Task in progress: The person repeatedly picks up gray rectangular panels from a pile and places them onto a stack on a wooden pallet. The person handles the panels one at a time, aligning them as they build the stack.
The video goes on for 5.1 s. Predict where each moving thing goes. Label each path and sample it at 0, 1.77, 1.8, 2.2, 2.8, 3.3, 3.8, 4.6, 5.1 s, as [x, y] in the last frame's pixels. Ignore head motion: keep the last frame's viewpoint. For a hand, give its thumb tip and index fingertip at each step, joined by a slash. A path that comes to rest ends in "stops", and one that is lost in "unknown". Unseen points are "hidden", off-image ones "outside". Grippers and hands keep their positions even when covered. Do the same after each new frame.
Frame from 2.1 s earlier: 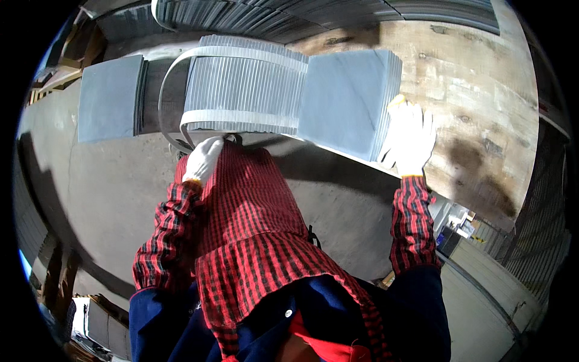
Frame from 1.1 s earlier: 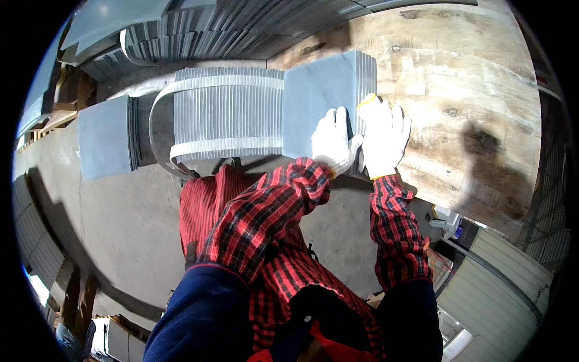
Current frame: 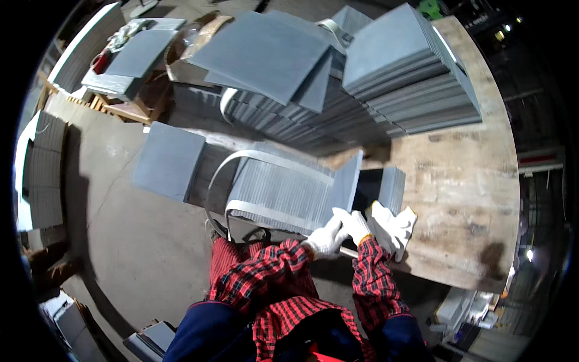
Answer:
gray square panel: [344, 188] [269, 132] [267, 124] [250, 64] [261, 51] [253, 45] [249, 44] [250, 55] [250, 55]
left hand: [346, 239]/[344, 218] [200, 127]/[205, 126] [199, 120]/[204, 119] [205, 52]/[199, 61] [224, 40]/[216, 46] [227, 40]/[226, 43] [228, 42]/[225, 42] [224, 44]/[221, 44] [220, 43]/[212, 36]
right hand: [337, 209]/[342, 216] [344, 167]/[340, 161] [341, 161]/[337, 155] [313, 95]/[315, 98] [308, 70]/[310, 82] [272, 39]/[287, 31] [222, 29]/[230, 21] [273, 45]/[287, 33] [359, 235]/[381, 227]

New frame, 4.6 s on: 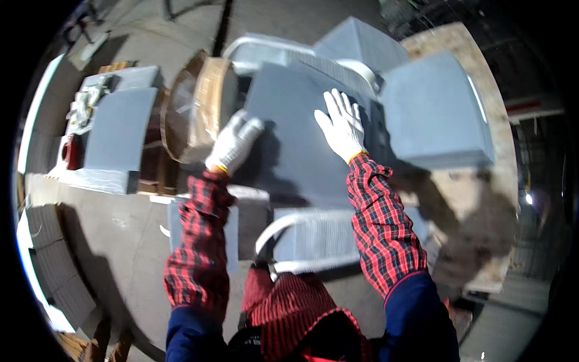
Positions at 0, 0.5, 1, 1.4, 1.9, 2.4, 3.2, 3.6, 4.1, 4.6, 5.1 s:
loose white work glove: [420, 257] [420, 257] [413, 250] [411, 221] [382, 261] [382, 206] [379, 265] [444, 242] [439, 238] stops
left hand: [257, 125]/[243, 114] [247, 120]/[228, 104] [336, 285]/[331, 273] [330, 285]/[323, 280] [318, 299]/[314, 293] [315, 295]/[310, 289] [311, 294]/[305, 287] [309, 291]/[304, 284] [310, 293]/[305, 287] [314, 295]/[309, 288] [356, 281]/[350, 272]
right hand: [317, 116]/[328, 95] [405, 269]/[419, 261] [405, 256]/[404, 247] [412, 222]/[411, 219] [381, 262]/[381, 261] [377, 213]/[375, 208] [378, 269]/[378, 268] [430, 243]/[438, 237] [400, 223]/[404, 210] [364, 265]/[364, 256] [402, 280]/[404, 273]

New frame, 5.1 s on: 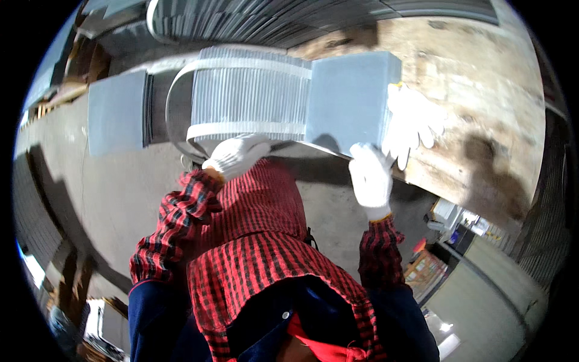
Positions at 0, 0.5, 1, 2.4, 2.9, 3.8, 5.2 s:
gray square panel: [348, 101] [348, 101] [353, 113] [336, 103] [276, 114] [176, 139] [134, 66]
left hand: [266, 149]/[263, 139] [367, 101]/[354, 78] [390, 72]/[378, 48] [328, 75]/[319, 60] [200, 146]/[186, 133] [104, 131]/[137, 132] [67, 108]/[84, 98]
right hand: [353, 164]/[355, 152] [392, 114]/[398, 101] [394, 116]/[396, 106] [339, 107]/[349, 113] [324, 139]/[317, 142] [240, 180]/[238, 168] [251, 39]/[251, 44]

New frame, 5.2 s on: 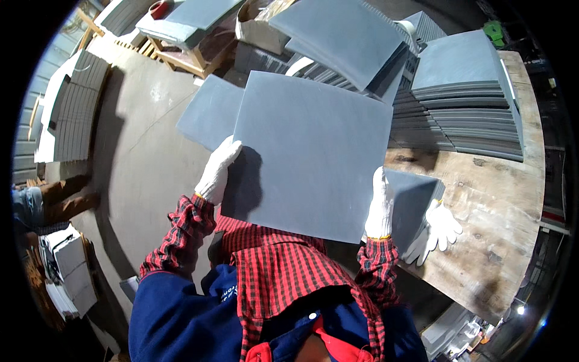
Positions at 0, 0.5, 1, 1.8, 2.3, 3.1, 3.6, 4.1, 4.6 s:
gray square panel: [309, 156] [316, 119] [346, 86] [358, 78] [381, 74] stops
loose white work glove: [441, 224] [441, 224] [441, 224] [441, 224] [441, 224] [436, 225] [424, 175] [396, 229] [393, 168]
left hand: [238, 144]/[246, 138] [250, 109]/[254, 87] [301, 63]/[291, 47] [319, 35]/[301, 18] [309, 165]/[313, 144] [350, 255]/[349, 248] [321, 238]/[319, 232] [322, 238]/[321, 232] [317, 241]/[317, 236]
right hand: [376, 176]/[370, 168] [385, 149]/[392, 134] [406, 113]/[406, 109] [416, 98]/[419, 109] [422, 149]/[430, 142] [425, 227]/[428, 220] [410, 183]/[411, 175] [397, 231]/[397, 229] [387, 170]/[391, 164]

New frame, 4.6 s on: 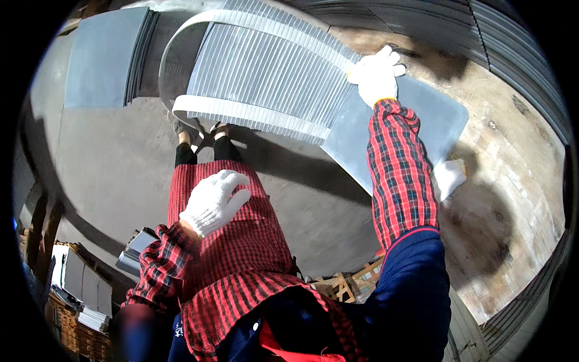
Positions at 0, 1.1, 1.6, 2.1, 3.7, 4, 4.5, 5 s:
gray square panel: [389, 140] [389, 140] [389, 140] [389, 140] [392, 135] [388, 135] [380, 98] [381, 118]
loose white work glove: [375, 70] [387, 165] [428, 167] [429, 151] hidden [322, 102] stops
loose white work glove: [449, 177] [449, 177] [449, 177] [426, 181] hidden [311, 105] stops
left hand: [246, 194]/[244, 183] [228, 185]/[228, 171] [246, 188]/[247, 172] [234, 181]/[234, 167] [445, 118]/[442, 89] [437, 105]/[433, 79] [413, 80]/[406, 55] [276, 129]/[268, 121]
right hand: [366, 72]/[373, 64] [384, 176]/[391, 171] [431, 176]/[444, 166] [419, 162]/[421, 155] [421, 164]/[433, 156] [418, 164]/[432, 157] [360, 133]/[383, 121] [381, 146]/[384, 146]

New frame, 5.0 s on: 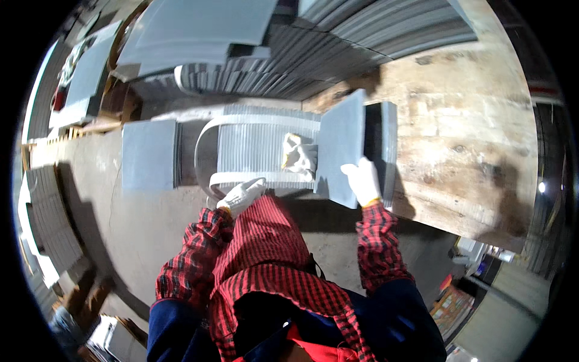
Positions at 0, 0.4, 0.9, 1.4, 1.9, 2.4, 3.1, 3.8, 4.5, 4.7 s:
gray square panel: [341, 148] [287, 201] [174, 227] [158, 216] [171, 208] [174, 220] [220, 170] [239, 156] stops
loose white work glove: [300, 156] [300, 156] [300, 156] [300, 156] [300, 156] [300, 156] [300, 156] [300, 156] [362, 170] [367, 166]
left hand: [262, 183]/[263, 183] [213, 192]/[228, 189] [125, 245]/[136, 239] [124, 243]/[132, 236] [129, 220]/[137, 219] [129, 215]/[136, 214] [173, 173]/[176, 172] [200, 158]/[199, 157] [188, 195]/[192, 194] [196, 201]/[199, 199]
right hand: [345, 167]/[353, 167] [325, 244]/[324, 227] [217, 245]/[220, 232] [185, 222]/[191, 211] [188, 202]/[192, 203] [200, 234]/[202, 229] [266, 181]/[269, 172] [276, 175]/[288, 163] [355, 167]/[354, 163] [364, 164]/[366, 156]

